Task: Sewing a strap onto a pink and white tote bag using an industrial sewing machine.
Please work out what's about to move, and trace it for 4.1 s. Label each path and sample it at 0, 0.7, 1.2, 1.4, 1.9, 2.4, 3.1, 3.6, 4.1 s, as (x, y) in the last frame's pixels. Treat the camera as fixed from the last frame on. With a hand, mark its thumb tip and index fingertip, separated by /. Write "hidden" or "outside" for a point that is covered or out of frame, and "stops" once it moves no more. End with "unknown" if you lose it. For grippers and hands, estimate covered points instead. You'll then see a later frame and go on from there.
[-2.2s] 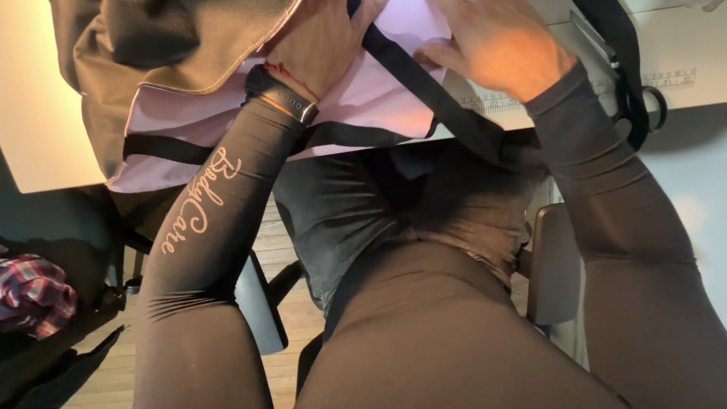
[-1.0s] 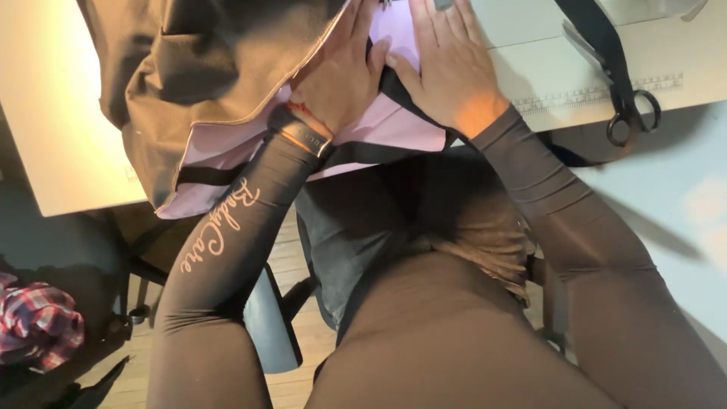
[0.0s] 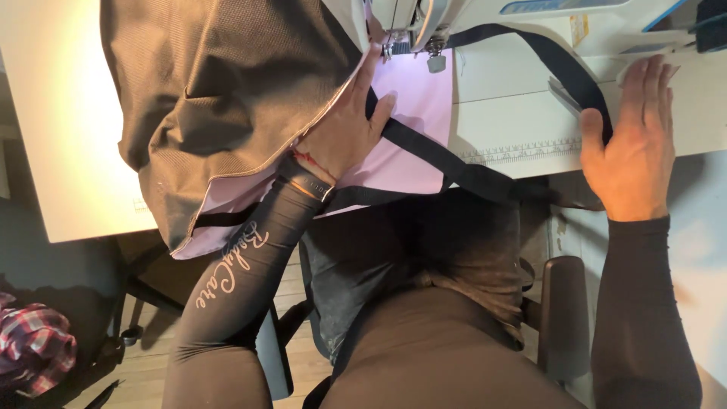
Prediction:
right hand: (593, 112)/(642, 69) (585, 109)/(642, 67) (580, 108)/(644, 63) (584, 108)/(644, 64) (585, 113)/(659, 64) (580, 117)/(643, 70) (581, 104)/(624, 70) (578, 117)/(633, 73) (575, 118)/(643, 71)

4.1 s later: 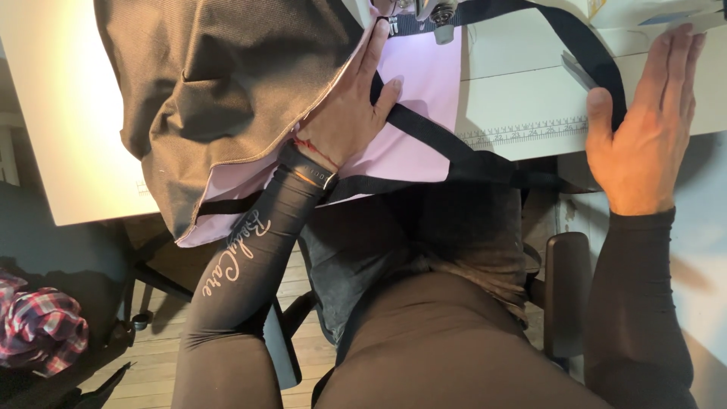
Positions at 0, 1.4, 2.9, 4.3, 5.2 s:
pink and white tote bag with black straps: (284, 109) (285, 113) (287, 106) (306, 47) (296, 48)
right hand: (589, 98)/(664, 46) (596, 88)/(657, 39) (589, 87)/(626, 48) (416, 81)/(434, 57) (444, 33)/(456, 17)

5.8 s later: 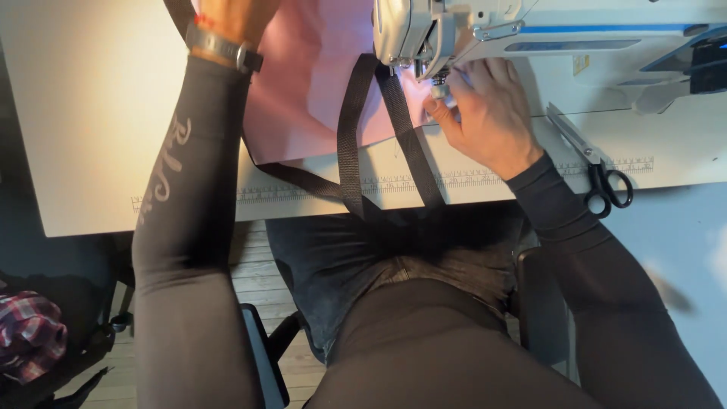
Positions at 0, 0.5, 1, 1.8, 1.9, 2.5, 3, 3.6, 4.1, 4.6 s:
pink and white tote bag with black straps: (312, 68) (329, 66) (319, 63) (312, 53) (317, 59) (325, 59) (319, 65) (322, 56) (316, 53) (316, 61)
right hand: (427, 102)/(455, 85) (441, 107)/(468, 82) (427, 113)/(457, 80) (514, 24)/(513, 14) (512, 26)/(512, 17) (519, 79)/(522, 69) (525, 57)/(531, 45) (639, 131)/(647, 124) (449, 88)/(460, 82) (463, 85)/(468, 88)

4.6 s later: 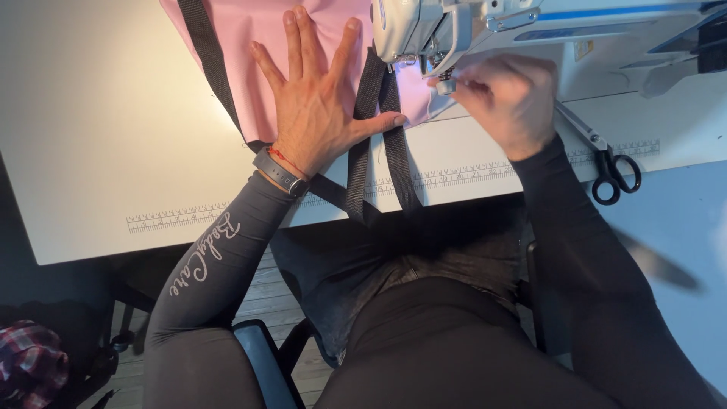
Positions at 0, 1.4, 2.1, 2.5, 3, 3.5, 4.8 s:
pink and white tote bag with black straps: (304, 62) (312, 64) (311, 70) (310, 64) (309, 63) (311, 64) (309, 48)
left hand: (400, 120)/(349, 23) (398, 132)/(349, 24) (398, 142)/(344, 26) (399, 144)/(344, 24) (397, 146)/(344, 25) (389, 143)/(338, 25) (396, 133)/(341, 21)
right hand: (461, 77)/(467, 80) (410, 131)/(420, 104) (414, 127)/(418, 115) (425, 126)/(431, 122) (484, 152)/(490, 163) (412, 164)/(408, 122) (400, 179)/(408, 119)

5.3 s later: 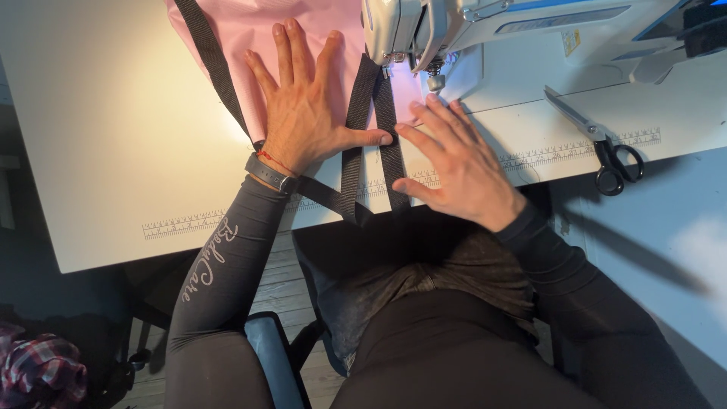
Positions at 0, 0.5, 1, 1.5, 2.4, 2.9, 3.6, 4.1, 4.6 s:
left hand: (389, 139)/(331, 34) (388, 140)/(329, 33) (388, 140)/(328, 34) (386, 140)/(328, 32) (382, 126)/(327, 20) (378, 116)/(321, 11) (367, 106)/(321, 10) unknown
right hand: (401, 180)/(411, 119) (580, 120)/(636, 76) (582, 110)/(621, 79) (489, 159)/(520, 110) (386, 172)/(400, 110) (383, 163)/(402, 101) (381, 156)/(402, 88) (451, 141)/(474, 91) (574, 136)/(639, 90)

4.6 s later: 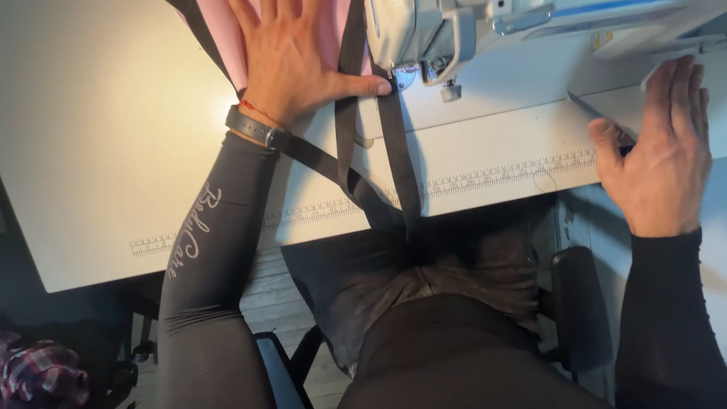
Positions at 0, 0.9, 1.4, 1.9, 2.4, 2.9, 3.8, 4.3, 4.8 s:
pink and white tote bag with black straps: (295, 32) (294, 33) (294, 30) (293, 27) (286, 22) (273, 17) (215, 166) (217, 168) (225, 162)
left hand: (376, 88)/outside (373, 96)/outside (373, 92)/outside (372, 88)/outside (375, 87)/outside (333, 38)/outside (375, 186)/(310, 148) (358, 129)/(338, 87) (371, 125)/(357, 76)
right hand: (593, 117)/(668, 62) (600, 115)/(703, 50) (601, 121)/(697, 63) (607, 121)/(696, 63) (483, 168)/(513, 109) (376, 207)/(382, 136) (423, 142)/(443, 87) (395, 138)/(408, 81) (391, 132)/(407, 81)

